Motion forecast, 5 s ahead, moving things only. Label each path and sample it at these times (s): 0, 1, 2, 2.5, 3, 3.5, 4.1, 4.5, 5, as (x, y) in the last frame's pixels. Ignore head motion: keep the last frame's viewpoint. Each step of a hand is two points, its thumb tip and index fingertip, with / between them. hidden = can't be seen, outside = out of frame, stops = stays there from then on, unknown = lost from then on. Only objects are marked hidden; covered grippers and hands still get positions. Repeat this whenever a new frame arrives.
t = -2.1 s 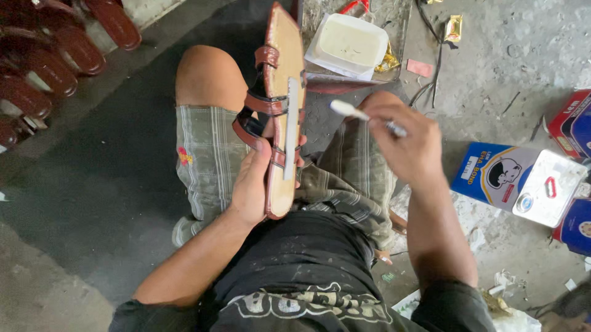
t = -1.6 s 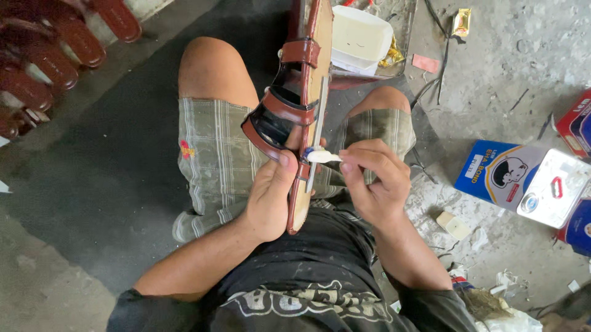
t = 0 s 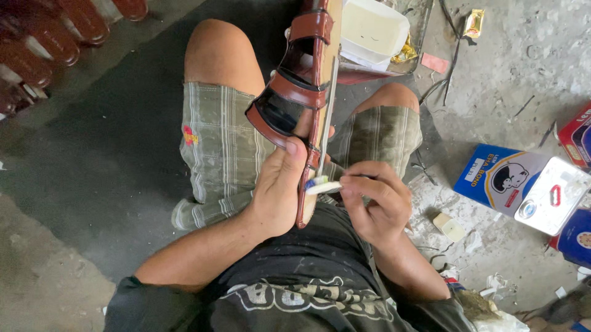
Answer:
white and blue toothbrush: (340, 184) (338, 219) (391, 45) (375, 141) (350, 180) (364, 176) (389, 138) (387, 144) (388, 159)
brown strapped sandal: (311, 97) (307, 97) (307, 126) (322, 118) (321, 121) (332, 128) (349, 162) (353, 176) (353, 181)
left hand: (292, 145)/(327, 126) (283, 113)/(321, 101) (322, 160)/(287, 98) (321, 157)/(304, 154) (318, 163)/(315, 152) (326, 163)/(328, 147) (346, 197)/(348, 134) (350, 204)/(354, 128) (353, 199)/(352, 112)
right hand: (347, 179)/(352, 176) (319, 202)/(345, 185) (385, 39)/(384, 31) (379, 145)/(378, 135) (354, 182)/(355, 176) (367, 179)/(371, 172) (391, 148)/(394, 139) (392, 150)/(398, 142) (387, 163)/(395, 157)

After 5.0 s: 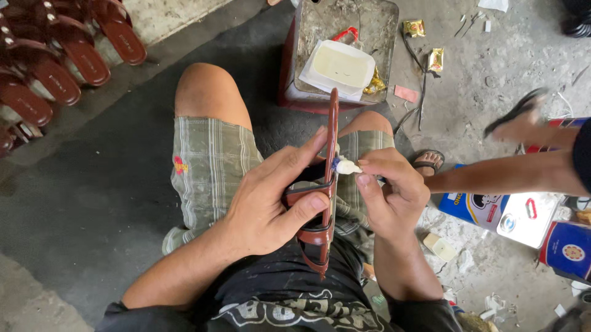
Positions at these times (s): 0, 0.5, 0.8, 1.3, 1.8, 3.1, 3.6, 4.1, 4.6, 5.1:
white and blue toothbrush: (360, 171) (355, 193) (362, 181) (354, 202) (346, 217) (345, 213) (339, 218) (336, 206) (339, 197) (378, 102)
brown strapped sandal: (325, 187) (319, 184) (321, 186) (317, 178) (311, 166) (306, 159) (301, 154) (301, 158) (308, 157) (325, 190)
left hand: (326, 203)/(320, 129) (314, 181)/(309, 115) (317, 188)/(313, 125) (309, 180)/(301, 117) (300, 161)/(290, 106) (292, 156)/(285, 103) (286, 149)/(279, 98) (290, 150)/(286, 104) (292, 144)/(291, 100) (310, 206)/(275, 185)
right hand: (360, 174)/(366, 168) (356, 194)/(362, 187) (364, 182)/(368, 177) (354, 200)/(360, 191) (348, 213)/(354, 206) (347, 209)/(350, 203) (339, 213)/(344, 208) (339, 203)/(342, 197) (346, 192)/(348, 187) (387, 135)/(351, 126)

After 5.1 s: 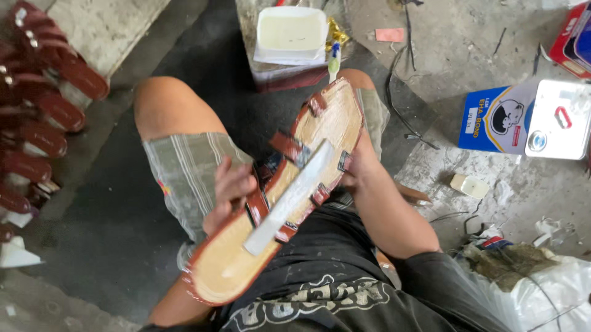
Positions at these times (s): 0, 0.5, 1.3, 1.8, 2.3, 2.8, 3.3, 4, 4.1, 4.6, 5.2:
white and blue toothbrush: (333, 74) (317, 59) (364, 107) (350, 110) (350, 105) (358, 135) (288, 146) (330, 83) (323, 65) (335, 68) (295, 166)
brown strapped sandal: (282, 189) (308, 162) outside outside outside (145, 16) (145, 16) (145, 16) (145, 16) (145, 16) hidden
brown strapped sandal: (60, 55) (60, 55) (60, 55) (60, 55) (60, 55) outside (139, 111) (182, 199) (199, 186) (190, 172) (246, 158)
left hand: (276, 207)/(221, 201) (265, 151)/(277, 110) outside outside outside (105, 56)/(75, 28) (224, 180)/(207, 158) (189, 163)/(207, 128) (228, 173)/(210, 137) (247, 188)/(193, 141) (277, 203)/(250, 182)
right hand: (352, 107)/(314, 107) (312, 103)/(316, 98) (340, 110)/(348, 114) (328, 115)/(336, 118) (328, 110)/(335, 113) (336, 134)/(345, 140) (266, 166)/(278, 162) (331, 96)/(340, 80) (328, 71)/(328, 60) (341, 73)/(338, 64) (302, 170)/(297, 162)

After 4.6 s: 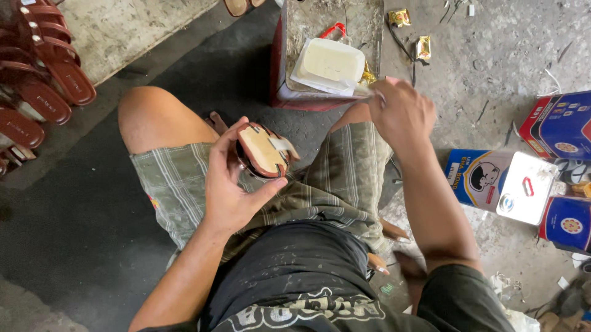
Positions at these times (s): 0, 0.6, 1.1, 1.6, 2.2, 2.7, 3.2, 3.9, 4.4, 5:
white and blue toothbrush: (371, 92) (330, 171) (334, 183) (338, 194) (342, 181) (347, 191) (348, 188) (354, 178) (359, 194) (364, 191)
brown strapped sandal: (264, 152) (298, 153) (294, 154) (303, 161) (315, 175) (310, 181) (315, 196) (307, 214) (307, 220) (308, 219)
left hand: (283, 183)/(241, 129) (306, 203)/(298, 176) (306, 206)/(298, 184) (311, 210)/(302, 179) (320, 223)/(308, 176) (321, 222)/(303, 157) (322, 227)/(306, 149) (304, 205)/(309, 145) (302, 194)/(307, 140) (304, 190)/(307, 139)
right hand: (376, 97)/(374, 89) (335, 176)/(333, 168) (338, 186)/(339, 179) (341, 196)/(341, 190) (345, 185)/(347, 179) (348, 192)/(349, 185) (349, 190)/(352, 184) (355, 180)/(361, 175) (362, 189)/(366, 182) (371, 183)/(376, 181)

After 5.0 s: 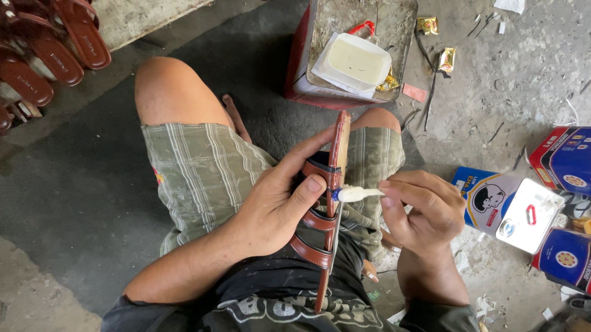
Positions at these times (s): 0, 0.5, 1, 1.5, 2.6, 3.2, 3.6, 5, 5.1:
white and blue toothbrush: (379, 192) (368, 156) (395, 87) (396, 93) (353, 192) (364, 193) (361, 202) (376, 173) (368, 199)
brown strapped sandal: (328, 210) (312, 214) (300, 209) (290, 188) (312, 197) (318, 200) (313, 187) (294, 172) (279, 145)
left hand: (323, 182)/(330, 131) (289, 175)/(318, 139) (284, 199)/(298, 140) (278, 171)/(274, 118) (312, 198)/(296, 125) (318, 205)/(307, 129) (313, 198)/(292, 121) (286, 192)/(250, 106) (279, 169)/(227, 90)
right hand: (387, 185)/(393, 183) (372, 163)/(375, 156) (396, 95)/(399, 83) (390, 90)/(389, 86) (353, 189)/(358, 182) (366, 189)/(369, 185) (359, 198)/(365, 191) (349, 178)/(351, 160) (349, 204)/(340, 190)

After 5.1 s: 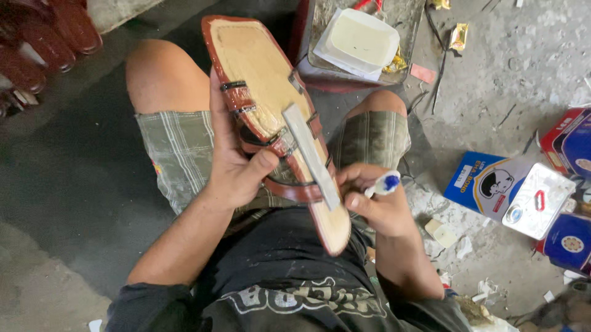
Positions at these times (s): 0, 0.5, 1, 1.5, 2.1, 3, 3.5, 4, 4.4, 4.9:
white and blue toothbrush: (373, 190) (367, 166) (353, 153) (352, 166) (333, 190) (350, 169) (343, 184) (349, 178) (343, 194) (337, 223)
brown strapped sandal: (279, 134) (308, 86) (301, 103) (301, 111) (293, 107) (309, 113) (299, 111) (296, 107) (291, 107) (284, 99)
left hand: (279, 160)/(222, 73) (270, 143)/(308, 116) (278, 158)/(317, 141) (285, 177)/(322, 149) (278, 164)/(320, 144) (289, 169)/(326, 159) (282, 162)/(320, 151) (288, 159)/(313, 133) (283, 154)/(317, 144) (262, 119)/(298, 100)
right hand: (353, 195)/(343, 180) (335, 176)/(335, 167) (358, 155)/(363, 149) (352, 168)/(354, 162) (338, 184)/(340, 178) (355, 170)/(357, 163) (349, 183)/(350, 174) (352, 178)/(357, 172) (343, 193)/(348, 186) (316, 201)/(340, 183)

